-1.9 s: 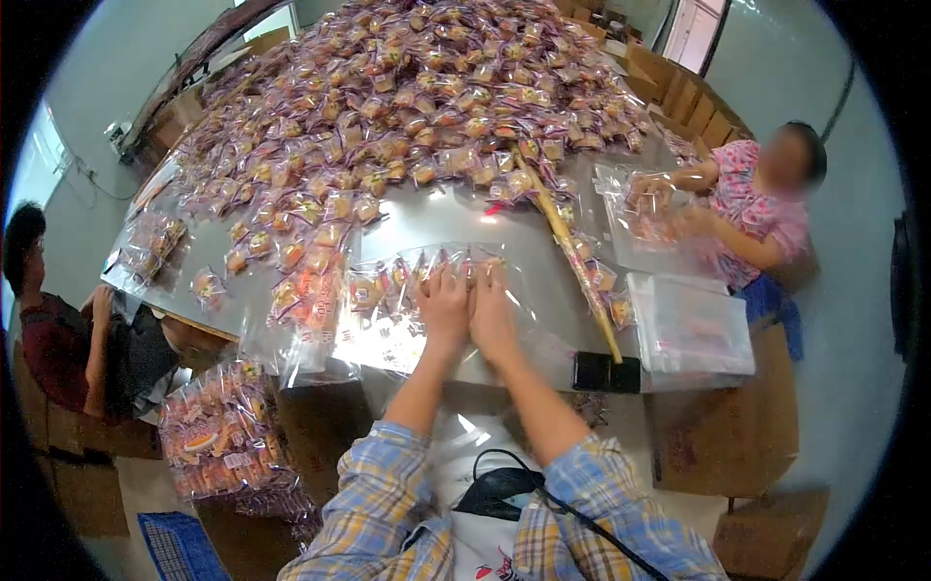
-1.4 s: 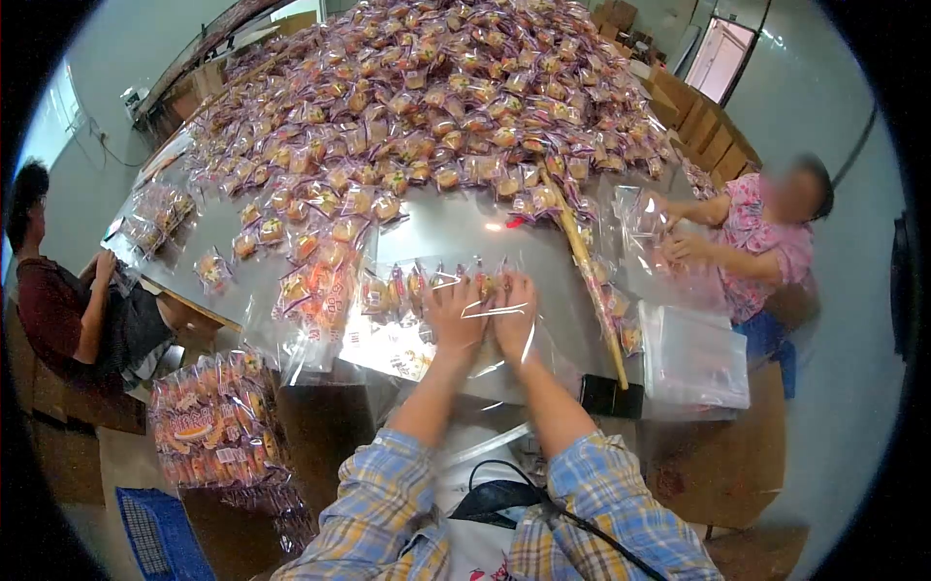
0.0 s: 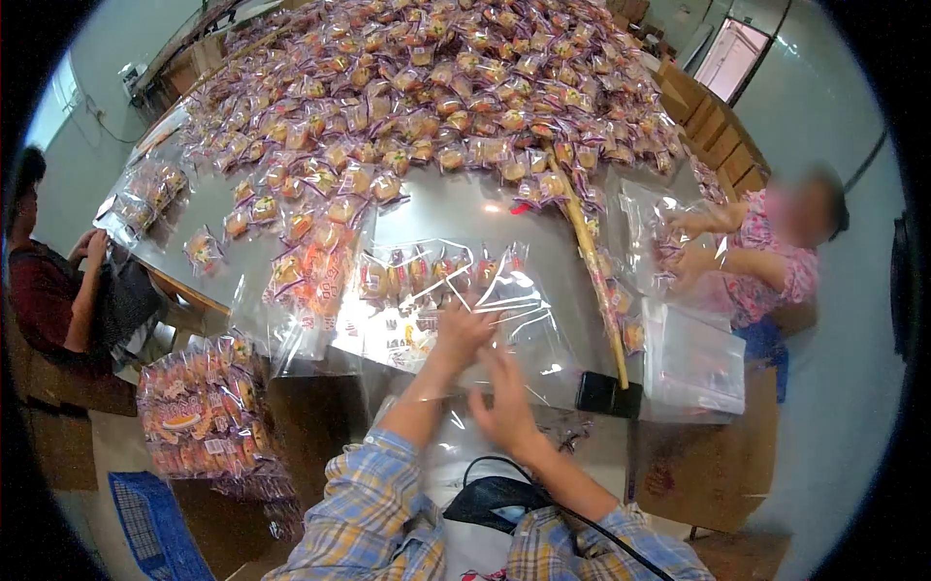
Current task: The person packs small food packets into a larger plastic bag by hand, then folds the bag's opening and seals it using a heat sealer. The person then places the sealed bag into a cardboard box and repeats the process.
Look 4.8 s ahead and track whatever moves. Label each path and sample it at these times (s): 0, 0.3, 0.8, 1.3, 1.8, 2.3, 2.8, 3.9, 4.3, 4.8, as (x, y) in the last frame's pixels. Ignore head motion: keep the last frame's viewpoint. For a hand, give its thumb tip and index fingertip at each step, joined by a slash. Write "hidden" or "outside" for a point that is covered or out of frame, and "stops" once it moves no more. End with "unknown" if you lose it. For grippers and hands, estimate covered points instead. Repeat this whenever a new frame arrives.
handful of purple-edged cake packets: (544, 189) (544, 189) (544, 189) (518, 177) (534, 212) (599, 349) (512, 435) (514, 420) (521, 423) (505, 426)
left hand: (491, 318)/(497, 305) (490, 315)/(491, 307) (494, 317)/(490, 314) (499, 319)/(495, 314) (498, 314)/(494, 312) (500, 314)/(502, 303) (471, 384)/(480, 372) (453, 410)/(456, 398) (473, 418)/(489, 404) (493, 438)/(485, 398)
right hand: (476, 389)/(485, 351) (554, 446)/(552, 439) (512, 198)/(537, 155) (504, 197)/(514, 167) (519, 227)/(535, 197) (582, 366)/(579, 300) (503, 437)/(481, 412) (571, 406)/(535, 395) (579, 400)/(542, 386) (517, 417)/(518, 388)

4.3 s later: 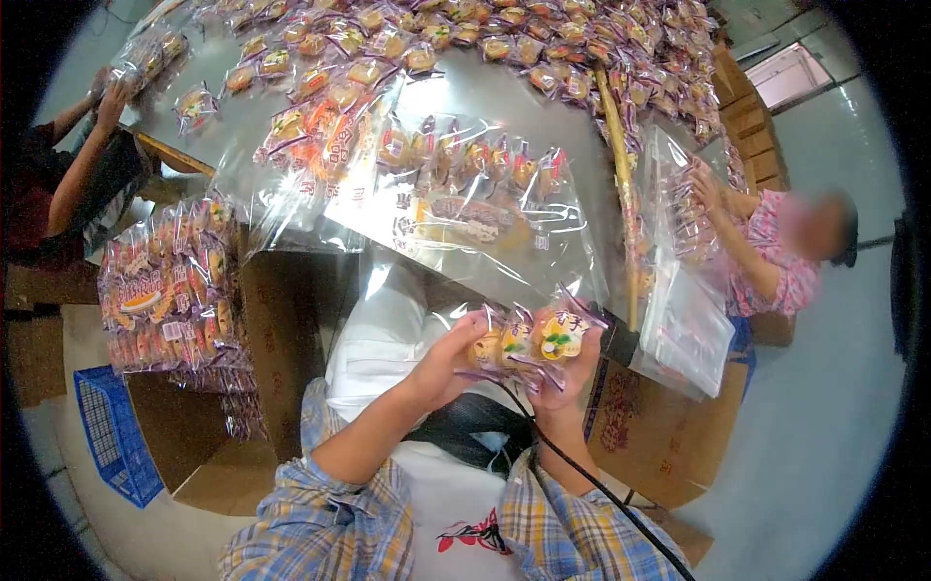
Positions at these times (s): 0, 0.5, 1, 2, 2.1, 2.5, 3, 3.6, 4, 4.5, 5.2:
handful of purple-edged cake packets: (524, 341) (508, 341) (543, 337) (503, 353) (499, 350) (488, 339) (485, 331) (485, 341) (478, 331) (499, 329) (494, 347)
left hand: (483, 325)/(499, 312) (500, 352)/(496, 305) (506, 358)/(488, 310) (479, 362)/(480, 303) (471, 364)/(468, 298) (466, 360)/(452, 308) (466, 354)/(423, 293) (476, 350)/(470, 317) (467, 332)/(459, 313) (465, 335)/(482, 309) (482, 355)/(476, 319)
right hand: (602, 330)/(562, 305) (533, 334)/(538, 300) (605, 338)/(575, 316) (544, 355)/(539, 315) (546, 351)/(526, 314) (524, 366)/(534, 337) (492, 358)/(532, 329) (505, 352)/(518, 330) (464, 401)/(498, 327) (462, 372)/(504, 316) (455, 390)/(495, 340)

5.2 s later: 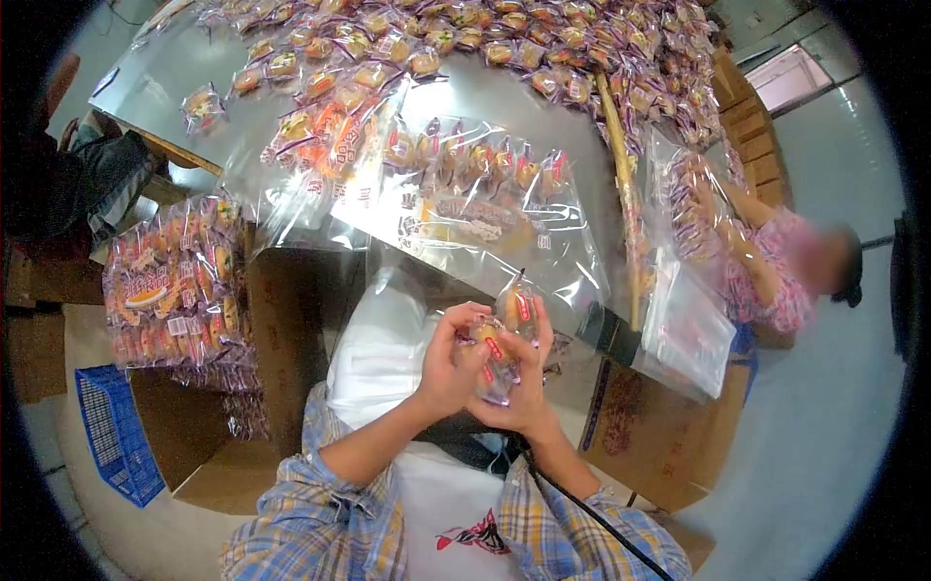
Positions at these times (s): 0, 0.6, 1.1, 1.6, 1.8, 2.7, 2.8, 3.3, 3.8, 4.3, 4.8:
large clear printed plastic bag: (476, 214) (476, 214) (476, 214) (467, 225) (464, 225) (483, 220) (482, 225) (488, 215) (489, 206) (481, 200) (485, 195)
handful of purple-edged cake packets: (498, 341) (505, 352) (543, 377) (501, 339) (500, 324) (529, 230) (535, 218) (535, 217) (544, 208) (553, 186) (558, 182)
left hand: (486, 350)/(480, 314) (479, 357)/(482, 312) (452, 297)/(452, 280) (426, 255)/(422, 263) (429, 251)/(447, 238) (454, 256)/(452, 229) (454, 241)/(451, 216) (496, 196)/(507, 157) (495, 182)/(501, 159) (491, 178)/(498, 156) (492, 175)/(495, 153)
right hand: (459, 385)/(498, 334) (468, 380)/(511, 341) (551, 426)/(549, 357) (484, 378)/(495, 322) (477, 352)/(502, 300) (532, 221)/(535, 209) (558, 214)/(540, 195) (561, 226)/(542, 196) (576, 217)/(557, 187) (591, 207)/(573, 167) (579, 195)/(579, 169)

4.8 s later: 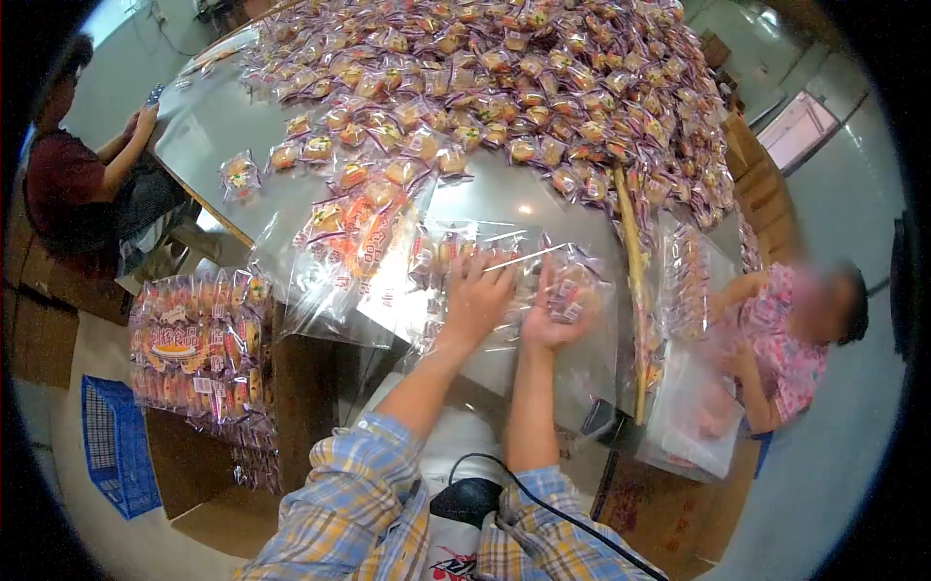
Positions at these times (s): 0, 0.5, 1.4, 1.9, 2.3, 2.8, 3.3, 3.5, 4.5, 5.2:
large clear printed plastic bag: (502, 301) (489, 297) (486, 304) (482, 309) (479, 310) (479, 308) (478, 307) (478, 306) (480, 307) (489, 305)
handful of purple-edged cake packets: (570, 290) (550, 280) (537, 303) (522, 308) (522, 305) (507, 307) (503, 307) (502, 308) (500, 304) (507, 302)
row of purple-edged cake packets: (502, 259) (488, 251) (479, 256) (471, 258) (471, 261) (472, 258) (469, 258) (469, 258) (469, 258) (478, 256)
left hand: (509, 284)/(513, 264) (506, 273)/(510, 247) (496, 282)/(501, 268) (508, 338)/(519, 279) (509, 319)/(521, 290) (508, 316)/(515, 286) (514, 321)/(507, 290) (517, 331)/(510, 289) (513, 330)/(506, 292) (503, 319)/(507, 288)
right hand: (589, 304)/(591, 276) (526, 283)/(565, 266) (507, 309)/(548, 290) (494, 314)/(546, 285) (538, 306)/(547, 294) (521, 262)/(531, 250) (513, 263)/(535, 253) (517, 263)/(538, 252) (540, 273)/(551, 244) (546, 278)/(556, 259)

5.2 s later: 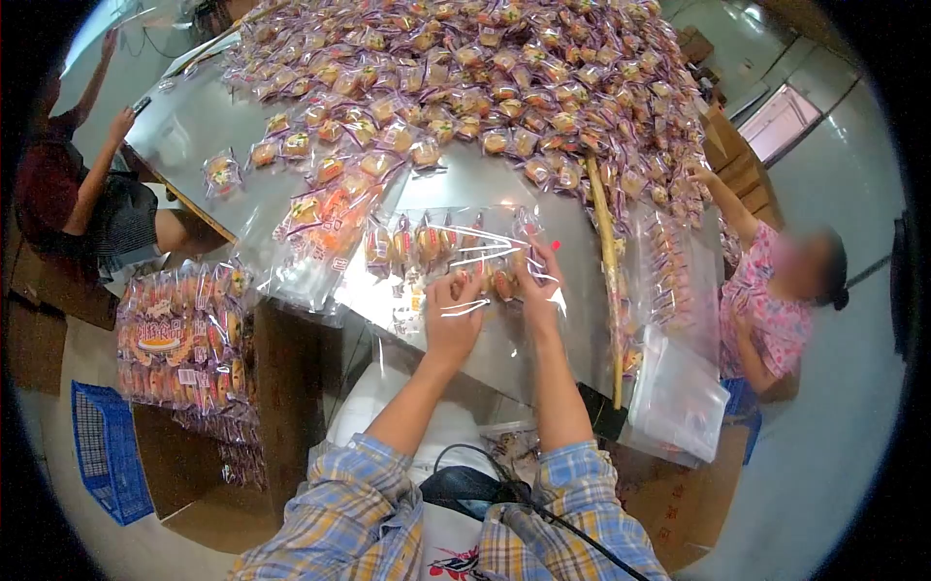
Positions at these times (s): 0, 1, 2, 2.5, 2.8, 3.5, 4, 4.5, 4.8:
right hand: (517, 262)/(527, 244) (501, 274)/(516, 256) (512, 246)/(517, 232) (508, 269)/(505, 231) (511, 283)/(499, 249) (497, 264)/(504, 230) (494, 257)/(486, 229) (492, 270)/(490, 233) (499, 263)/(488, 231)

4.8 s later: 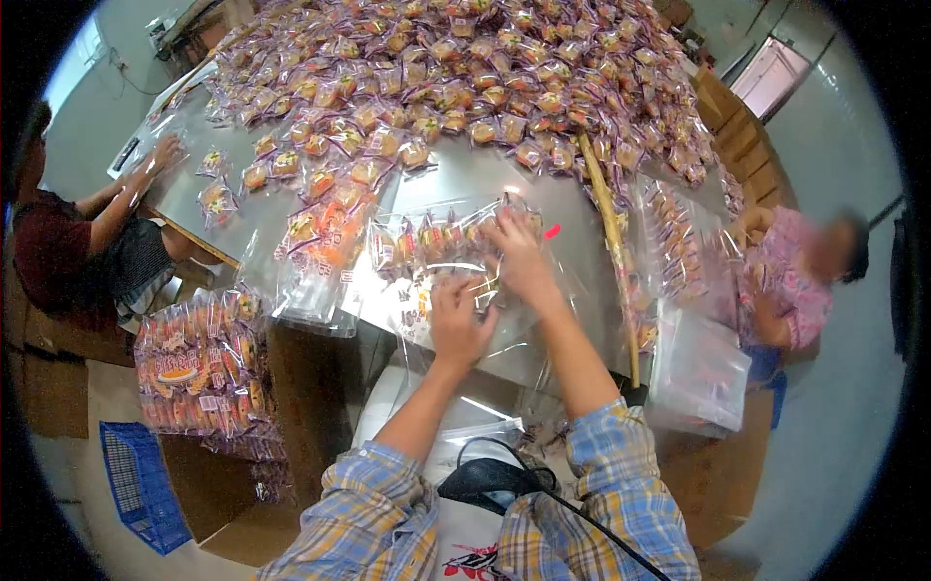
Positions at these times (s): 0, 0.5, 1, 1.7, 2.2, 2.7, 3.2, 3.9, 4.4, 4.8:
row of purple-edged cake packets: (452, 241) (451, 239) (460, 242) (468, 244) (462, 249) (468, 249) (469, 241) stops
left hand: (487, 308)/(478, 280) (490, 307)/(482, 281) (493, 310)/(486, 279) (495, 308)/(482, 283) (492, 306)/(472, 280) (503, 296)/(494, 270) (521, 256)/(526, 230) (520, 248)/(518, 228) (517, 245)/(513, 231) (519, 249)/(515, 219)
right hand: (499, 254)/(484, 223) (499, 251)/(508, 212) (527, 244)/(531, 225) (523, 249)/(527, 232) (528, 250)/(520, 234) (533, 251)/(527, 230) (532, 255)/(535, 235) (542, 250)/(539, 233) (550, 250)/(550, 235) (527, 252)/(518, 227)

